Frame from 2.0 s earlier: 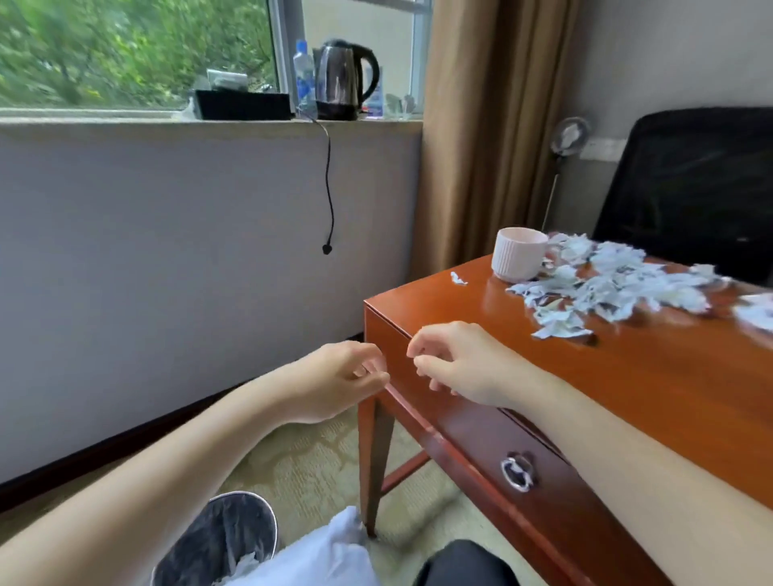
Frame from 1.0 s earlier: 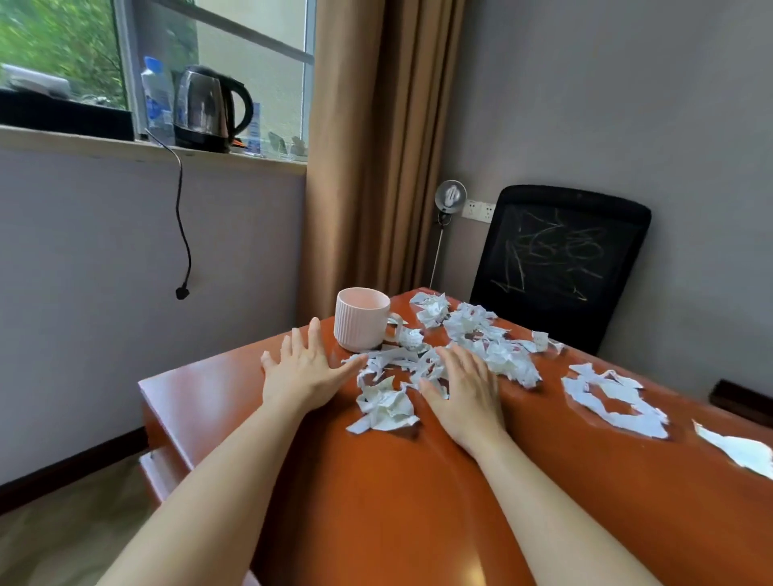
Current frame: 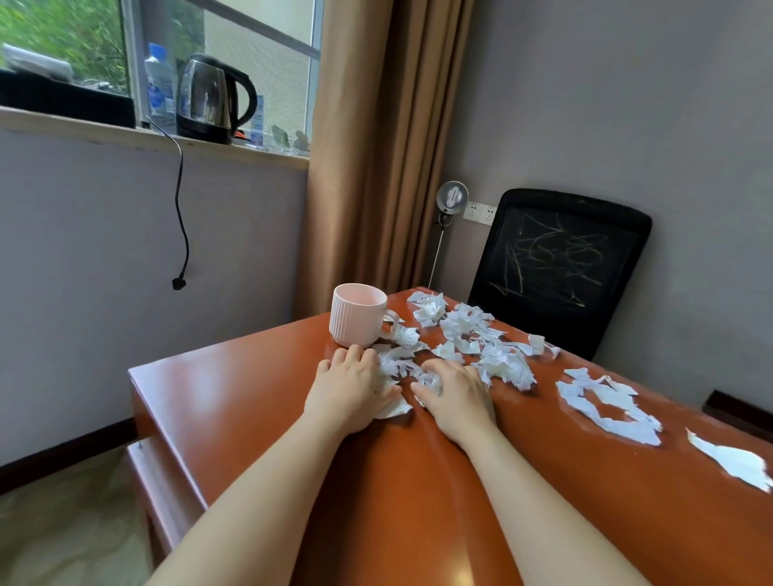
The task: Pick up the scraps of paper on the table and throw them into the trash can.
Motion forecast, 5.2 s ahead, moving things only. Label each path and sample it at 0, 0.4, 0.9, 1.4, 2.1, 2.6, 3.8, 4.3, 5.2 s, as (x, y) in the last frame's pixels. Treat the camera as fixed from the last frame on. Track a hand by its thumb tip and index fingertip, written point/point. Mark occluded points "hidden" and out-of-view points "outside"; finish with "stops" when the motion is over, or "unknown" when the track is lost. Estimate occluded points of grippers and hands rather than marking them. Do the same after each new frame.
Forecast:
crumpled white paper scraps: (389, 387) (393, 385) (375, 361) (363, 364) (308, 353) outside outside outside hidden
bunch of torn white paper strips: (426, 379) (435, 383) (472, 376) (477, 378) (428, 337) (190, 340) outside outside hidden
left hand: (399, 377)/(377, 355) (396, 378)/(375, 388) (369, 337)/(365, 371) (362, 340)/(365, 368) (326, 323)/(306, 373) outside outside outside outside
right hand: (413, 377)/(421, 360) (424, 376)/(428, 377) (467, 356)/(471, 377) (476, 357)/(473, 378) (425, 309)/(429, 311) (154, 301)/(134, 329) outside outside outside

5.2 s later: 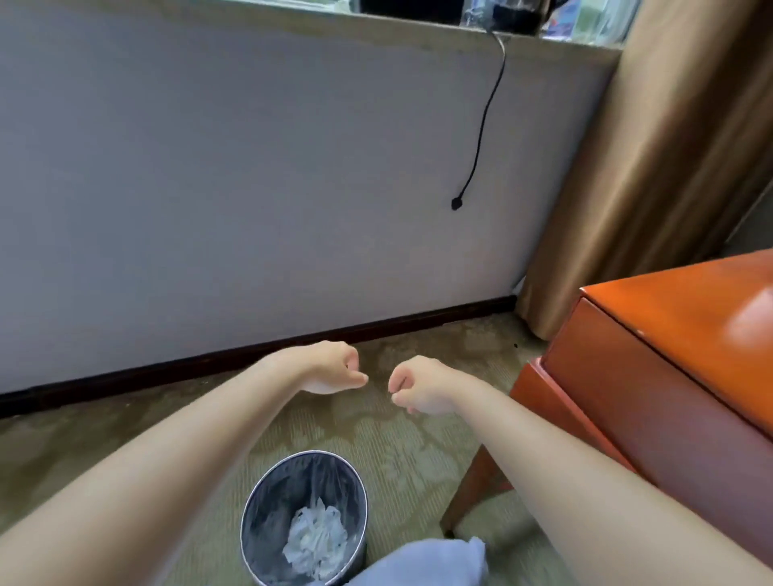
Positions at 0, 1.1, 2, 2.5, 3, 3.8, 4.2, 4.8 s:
left hand: (368, 374)/(354, 380) outside outside outside outside outside outside outside
right hand: (393, 395)/(387, 394) outside outside outside outside outside outside outside

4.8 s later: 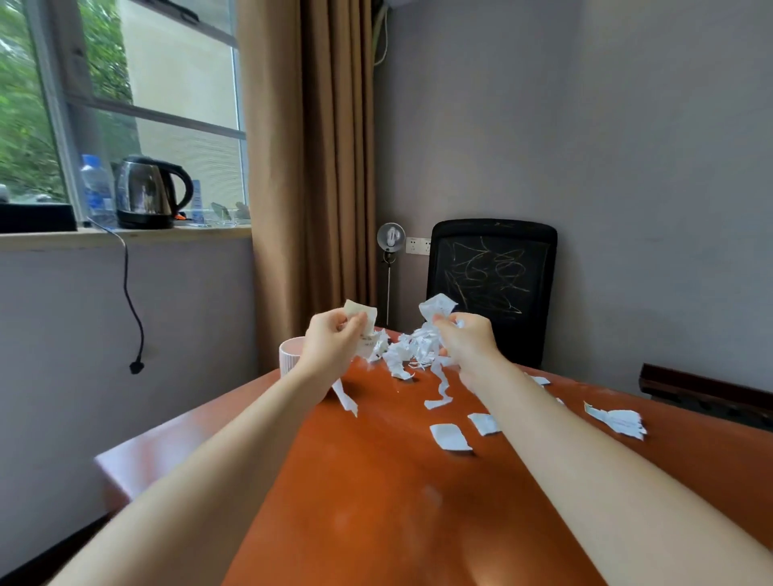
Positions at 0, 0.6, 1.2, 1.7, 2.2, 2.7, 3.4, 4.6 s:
small bunch of white paper scraps: (360, 329) (36, 404) outside outside outside hidden hidden hidden
crumpled wad of white paper scraps: (431, 336) (89, 408) outside outside outside hidden hidden hidden
left hand: (361, 310)/(360, 335) (3, 387)/outside outside outside outside outside outside (367, 501)/(359, 454)
right hand: (438, 316)/(435, 329) (93, 369)/(110, 387) outside outside outside outside outside (415, 453)/(410, 432)

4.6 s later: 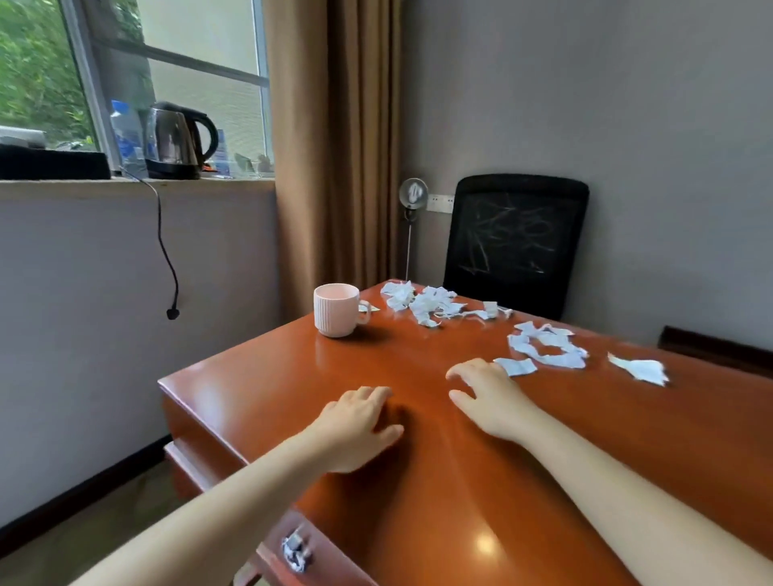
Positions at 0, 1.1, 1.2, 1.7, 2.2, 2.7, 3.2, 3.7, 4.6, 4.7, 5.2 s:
large bunch of white paper scraps: (397, 295) (397, 295) (397, 295) (403, 296) (411, 312) (408, 317) (414, 323) (411, 322) (397, 302) (389, 298) (239, 302)
bunch of torn white paper pieces: (434, 304) (435, 298) (431, 298) (428, 300) (435, 312) (438, 315) (439, 315) (453, 308) (453, 263) (442, 257) (282, 275)
left hand: (405, 424)/(395, 386) (420, 290)/(402, 272) (421, 290)/(402, 272) (420, 295)/(408, 300) (413, 296)/(403, 298) (398, 301)/(377, 298) (408, 303)/(405, 306) (398, 297)/(397, 297) (378, 262)/(382, 269) (367, 255)/(375, 262) (193, 271)/(206, 285)
right hand: (448, 385)/(442, 368) (432, 299)/(436, 302) (427, 301)/(431, 296) (420, 303)/(419, 303) (429, 312)/(432, 302) (427, 314)/(442, 300) (438, 308)/(443, 316) (459, 294)/(459, 309) (453, 248)/(455, 272) (444, 242)/(446, 263) (272, 257)/(270, 281)

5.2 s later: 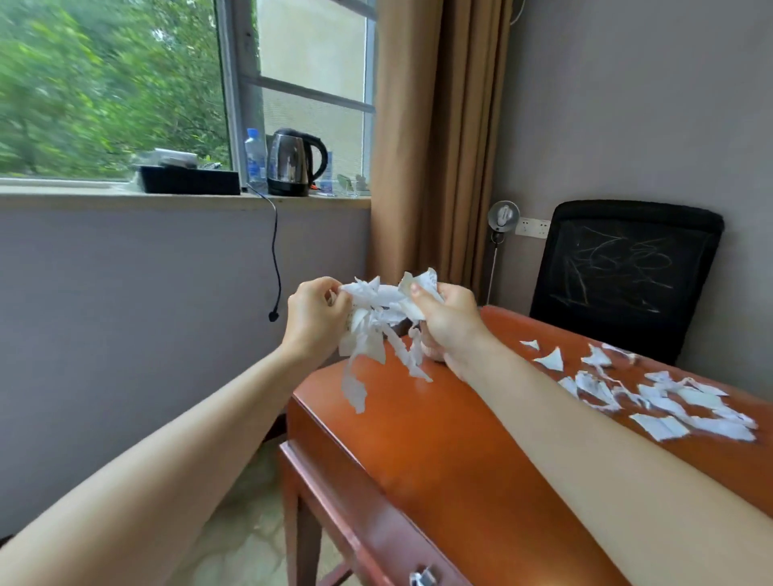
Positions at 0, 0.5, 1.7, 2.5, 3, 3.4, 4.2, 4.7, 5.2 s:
large bunch of white paper scraps: (366, 320) (157, 381) outside hidden hidden hidden hidden hidden hidden
bunch of torn white paper pieces: (417, 300) (190, 366) outside hidden hidden hidden hidden hidden hidden
flat torn white paper pieces: (707, 422) (707, 422) (707, 422) (707, 422) (707, 422) (707, 422) (707, 422) (707, 422) (690, 413)
left hand: (336, 289)/(344, 303) (120, 348)/(136, 361) outside outside (178, 520)/(179, 525) (326, 454)/(330, 452) (580, 434)/(525, 381) (603, 395)/(568, 355) (619, 407)/(597, 385)
right hand: (412, 282)/(411, 306) (184, 353)/(173, 375) outside outside (211, 503)/(202, 506) (344, 447)/(335, 449) (682, 455)/(687, 428) (639, 403)/(676, 372) (629, 398)/(637, 376)

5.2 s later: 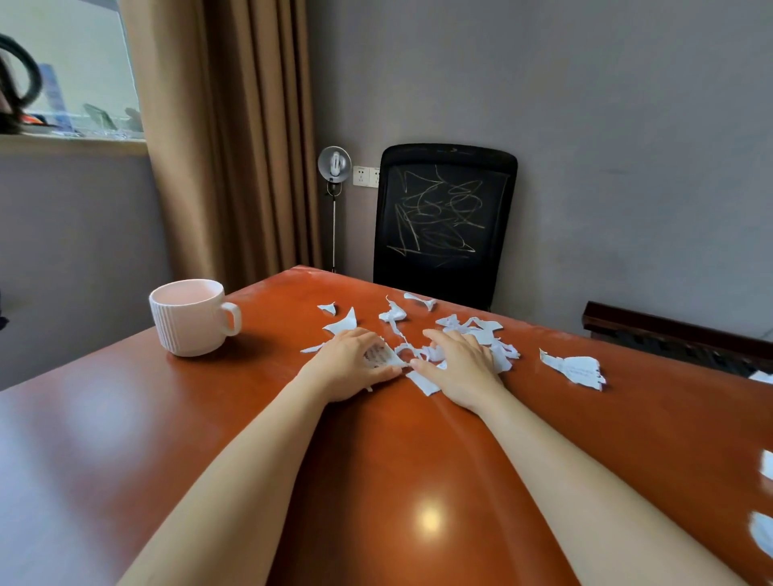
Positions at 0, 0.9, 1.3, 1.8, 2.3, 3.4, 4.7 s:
few torn white paper pieces: (379, 355) (371, 363) (365, 370) (337, 364) (275, 345) outside outside
flat torn white paper pieces: (463, 359) (458, 382) (451, 381) (458, 356) (394, 351) outside outside
left hand: (402, 366)/(388, 343) (386, 356)/(363, 352) (381, 351)/(359, 363) (339, 329)/(322, 362) (284, 300)/(260, 343) outside outside
right hand: (412, 354)/(424, 326) (413, 371)/(426, 359) (419, 365)/(434, 366) (450, 329)/(451, 348) (360, 288)/(360, 312) outside outside

